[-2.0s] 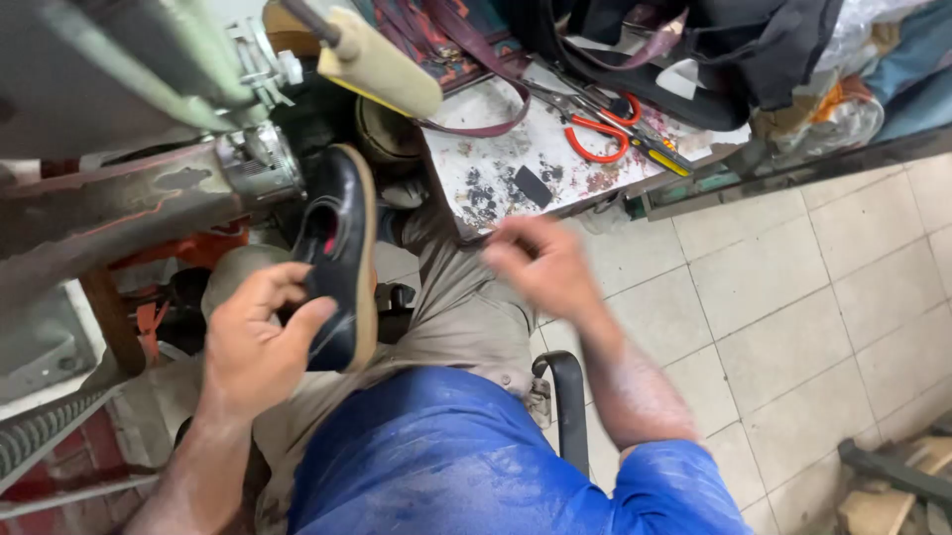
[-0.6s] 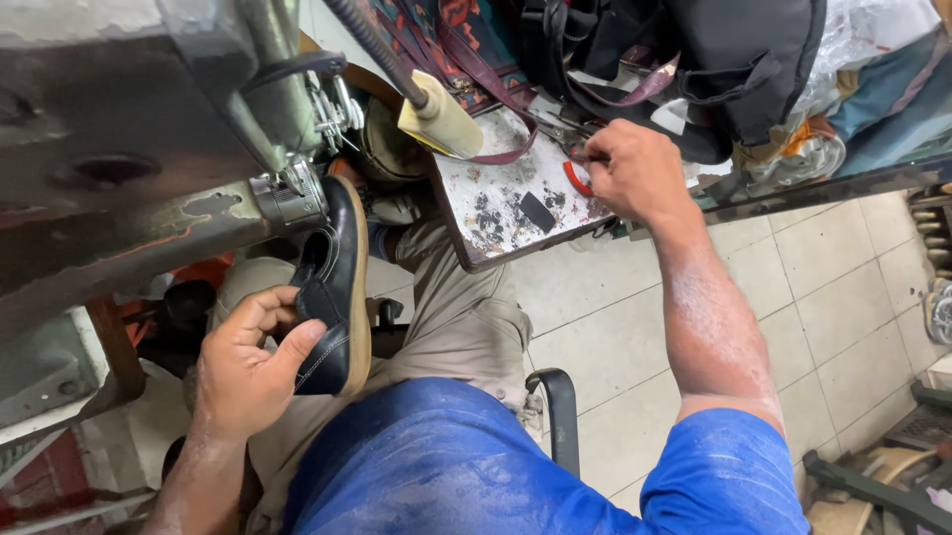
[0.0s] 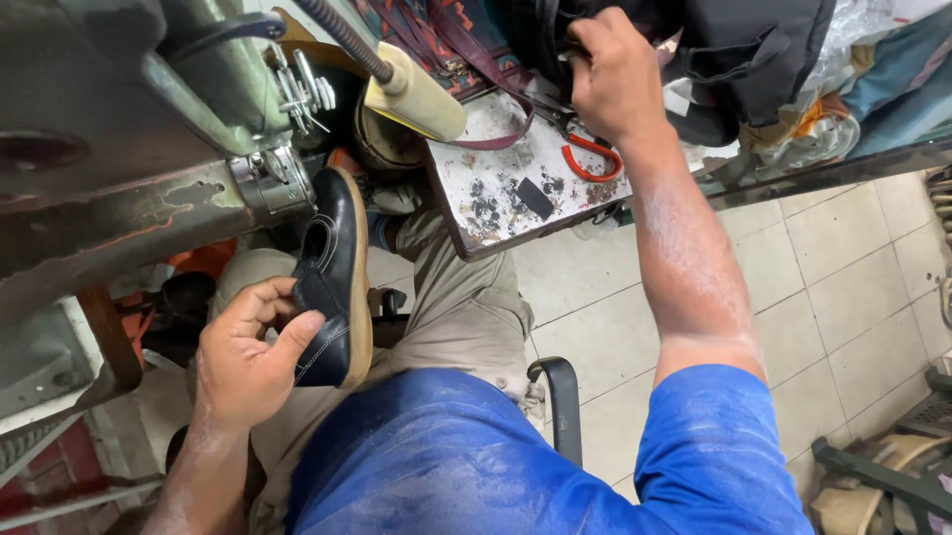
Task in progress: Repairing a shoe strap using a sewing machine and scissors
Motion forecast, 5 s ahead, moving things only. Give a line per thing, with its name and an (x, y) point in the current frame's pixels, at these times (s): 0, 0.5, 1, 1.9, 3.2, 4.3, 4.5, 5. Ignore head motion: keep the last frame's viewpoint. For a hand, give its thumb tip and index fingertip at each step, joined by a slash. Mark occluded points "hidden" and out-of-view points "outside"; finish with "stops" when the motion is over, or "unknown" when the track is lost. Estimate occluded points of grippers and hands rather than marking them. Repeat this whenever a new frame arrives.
black strap shoe with red lining: (333, 276) (346, 267) (343, 270) (347, 304) (308, 303) (383, 337) (387, 334) (380, 357)
orange-handled scissors: (577, 138) (577, 138) (583, 146) (416, 283) (427, 326) (458, 331) (444, 332) (430, 343)
yellow and black screwdriver: (571, 52) (611, 57) (611, 57) (611, 57) (611, 57) hidden hidden hidden
left hand: (313, 316)/(300, 290) (327, 301)/(314, 272) (331, 293)/(324, 264) (346, 309)/(348, 281) (286, 333)/(303, 352) (360, 344)/(357, 338) (346, 344)/(335, 328) (341, 350)/(346, 346)
right hand: (578, 57)/(572, 32) (598, 166)/(594, 156) (611, 180)/(605, 150) (429, 313)/(416, 252) (430, 361)/(422, 299) (460, 348)/(459, 314) (434, 349)/(443, 319) (423, 356)/(431, 333)

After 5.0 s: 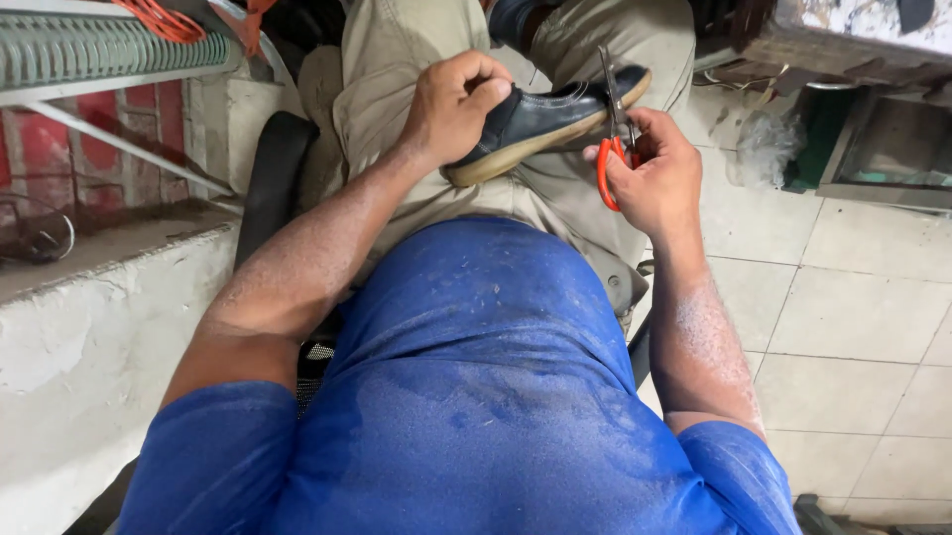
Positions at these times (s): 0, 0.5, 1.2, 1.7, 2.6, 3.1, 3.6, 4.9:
black strap shoe with red lining: (538, 123) (524, 154) (520, 162) (520, 166) (551, 176) (544, 169) (560, 148) (552, 117)
orange-handled scissors: (616, 131) (536, 161) (550, 161) (576, 168) (624, 225) (840, 165) outside outside
left hand: (502, 86)/(507, 87) (483, 104)/(476, 102) (493, 140)/(484, 86) (494, 148)/(502, 118) (519, 218)/(557, 188) (517, 223)/(537, 213) (516, 194)/(517, 192) (495, 153)/(508, 140)
right hand: (589, 149)/(614, 126) (528, 200)/(550, 163) (540, 188)/(558, 166) (554, 186)/(571, 167) (586, 236)/(621, 212) (789, 176)/(861, 165) outside unknown

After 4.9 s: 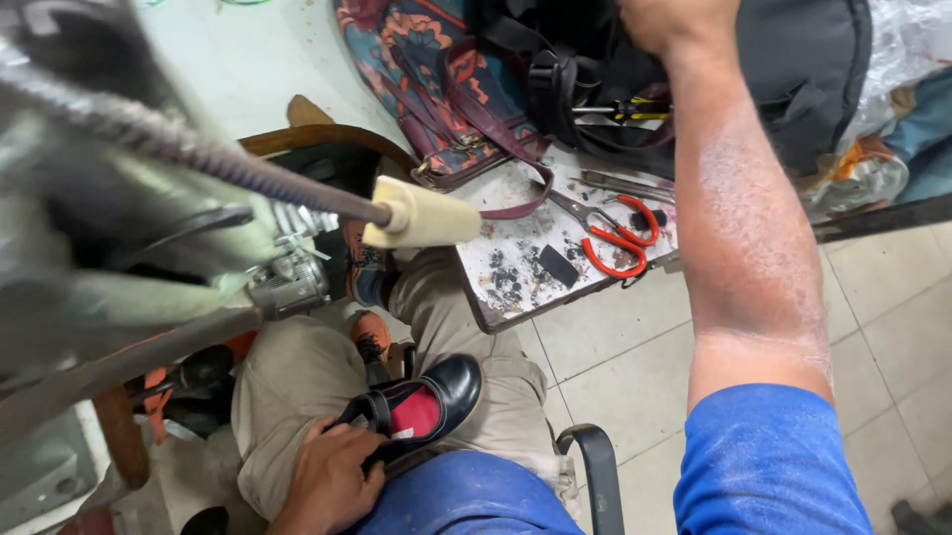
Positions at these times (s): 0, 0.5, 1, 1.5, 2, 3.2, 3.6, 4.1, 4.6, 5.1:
black strap shoe with red lining: (408, 413) (409, 410) (409, 411) (411, 411) (409, 435) (400, 473) stops
black velcro strip: hidden hidden outside (767, 16) (879, 278) (509, 491) (478, 525) (509, 533) (529, 506) (539, 503)
left hand: (378, 465)/(383, 449) (378, 460)/(383, 441) (377, 462)/(383, 445) (377, 461)/(383, 443) (382, 483)/(387, 455) (428, 515)/(431, 521) (451, 486)/(458, 475) outside/(470, 493) outside/(481, 495) (478, 497)/(462, 447)

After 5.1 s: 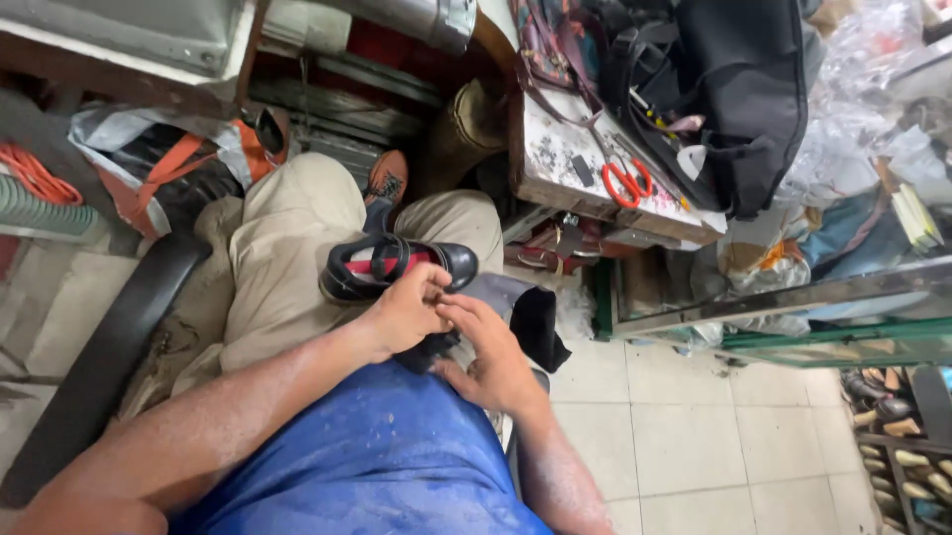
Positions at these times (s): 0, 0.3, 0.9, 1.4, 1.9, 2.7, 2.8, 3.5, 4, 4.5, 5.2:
black strap shoe with red lining: (397, 267) (397, 267) (397, 267) (397, 267) (413, 270) (414, 273) (414, 275) (415, 282) (416, 280) (417, 279) (424, 276)
black velcro strip: (513, 320) (511, 303) (469, 318) (500, 307) (504, 329) (499, 328) (499, 329) (492, 310) (491, 309) (488, 308) (497, 303)
left hand: (449, 324)/(451, 283) (444, 274)/(449, 285) (435, 278)/(424, 262) (456, 373)/(462, 372) (394, 278)/(414, 281) (428, 249)/(436, 252) (437, 245)/(430, 259) (438, 265)/(436, 281) (427, 275)/(441, 292) (432, 288)/(432, 283) (452, 276)/(429, 294)
right hand: (430, 361)/(438, 308) (462, 304)/(454, 297) (459, 305)/(455, 300) (467, 371)/(468, 365) (491, 319)/(490, 315) (483, 314)/(487, 303) (483, 314)/(485, 303) (474, 266)/(467, 256) (471, 270)/(475, 251) (462, 275)/(483, 248) (470, 271)/(492, 246)

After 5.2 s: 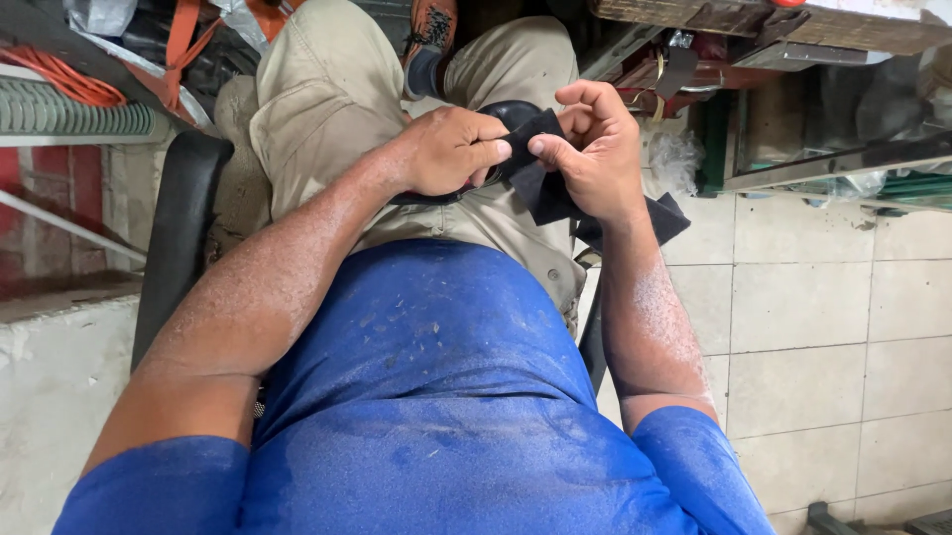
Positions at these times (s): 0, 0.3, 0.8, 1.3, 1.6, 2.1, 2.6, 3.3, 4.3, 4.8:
black strap shoe with red lining: (469, 155) (469, 156) (450, 160) (458, 153) (456, 150) (454, 143) stops
black velcro strip: (568, 181) (557, 185) (533, 181) (524, 178) (528, 176) (547, 181) (574, 191) (588, 204) (561, 176) (579, 174)
left hand: (507, 149)/(478, 177) (501, 152)/(482, 179) (465, 161)/(497, 138) (501, 141)/(493, 147) (502, 140)/(489, 148) (497, 134)/(488, 135) (487, 163)/(489, 133) (480, 163)/(484, 144) (476, 168)/(480, 133) (469, 156)/(473, 124)
right hand: (532, 138)/(560, 99) (528, 133)/(542, 108) (533, 120)/(548, 101) (530, 122)/(543, 97) (530, 121)/(537, 104) (532, 138)/(536, 134) (489, 201)/(484, 196) (517, 209)/(515, 189) (584, 123)/(602, 123) outside

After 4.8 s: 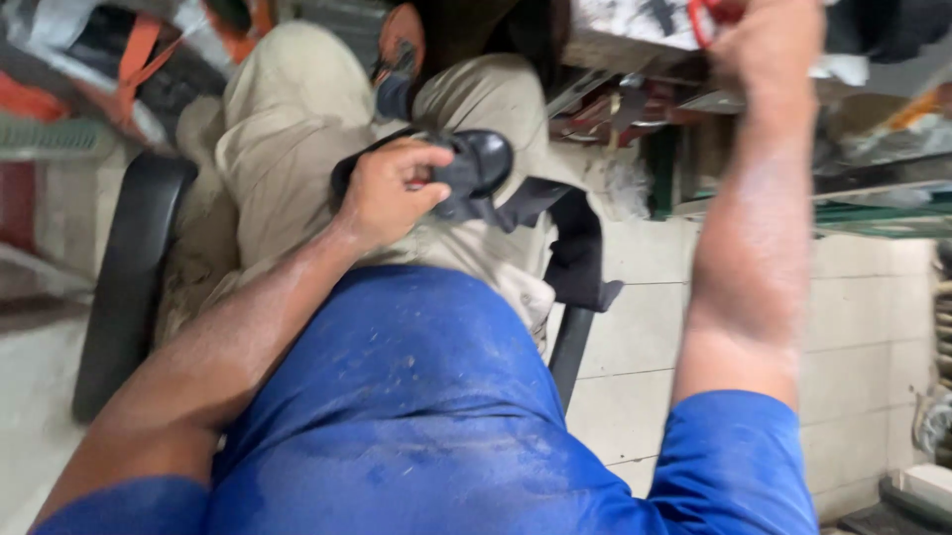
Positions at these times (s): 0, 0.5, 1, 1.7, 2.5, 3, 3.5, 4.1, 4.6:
orange-handled scissors: (711, 15) (662, 168) (485, 255) (479, 251) (474, 227) (492, 213) (652, 67) (644, 17) (644, 17)
black velcro strip: (558, 215) (524, 234) (530, 232) (526, 237) (544, 232) (558, 242) (558, 242) (744, 151) hidden
left hand: (444, 189)/(449, 159) (443, 181)/(448, 150) (446, 172)/(448, 139) (444, 181)/(446, 149) (445, 185)/(451, 154) (449, 191)/(452, 158) (442, 185)/(444, 156) stops
right hand: (733, 37)/(738, 37) (626, 206)/(650, 149) (470, 272)/(472, 254) (455, 262)/(466, 257) (450, 238)/(461, 238) (458, 224)/(473, 215) (650, 67)/(661, 75) (807, 76)/(809, 65) (604, 66)/(616, 53)

